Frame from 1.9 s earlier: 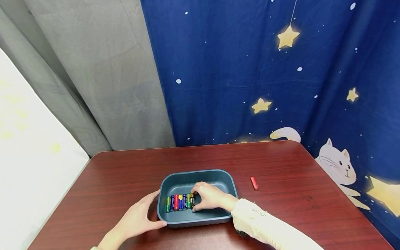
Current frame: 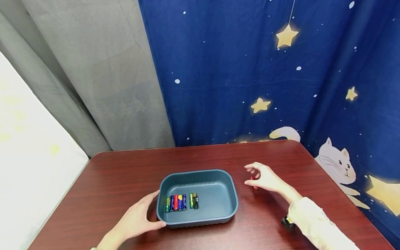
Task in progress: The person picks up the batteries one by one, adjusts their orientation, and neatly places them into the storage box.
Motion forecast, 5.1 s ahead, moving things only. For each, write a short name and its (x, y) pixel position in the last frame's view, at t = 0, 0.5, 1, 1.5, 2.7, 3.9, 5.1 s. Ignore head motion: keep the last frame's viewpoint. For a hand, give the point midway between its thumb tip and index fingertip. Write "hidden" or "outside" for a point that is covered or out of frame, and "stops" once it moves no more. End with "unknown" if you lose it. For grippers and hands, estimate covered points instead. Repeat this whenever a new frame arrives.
red battery: (254, 183) (254, 183) (254, 183) (254, 184) (242, 178) (212, 188) (199, 199)
right hand: (241, 176) (251, 181) (252, 183) (251, 186) (239, 180) (207, 191) (196, 202)

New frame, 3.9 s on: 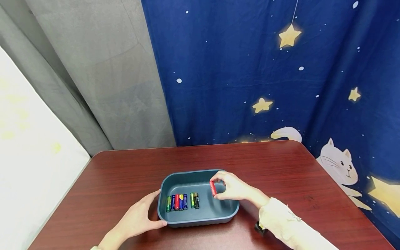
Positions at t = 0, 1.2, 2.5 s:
red battery: (213, 188) (200, 198) (198, 199)
right hand: (209, 190) (197, 201) (195, 197)

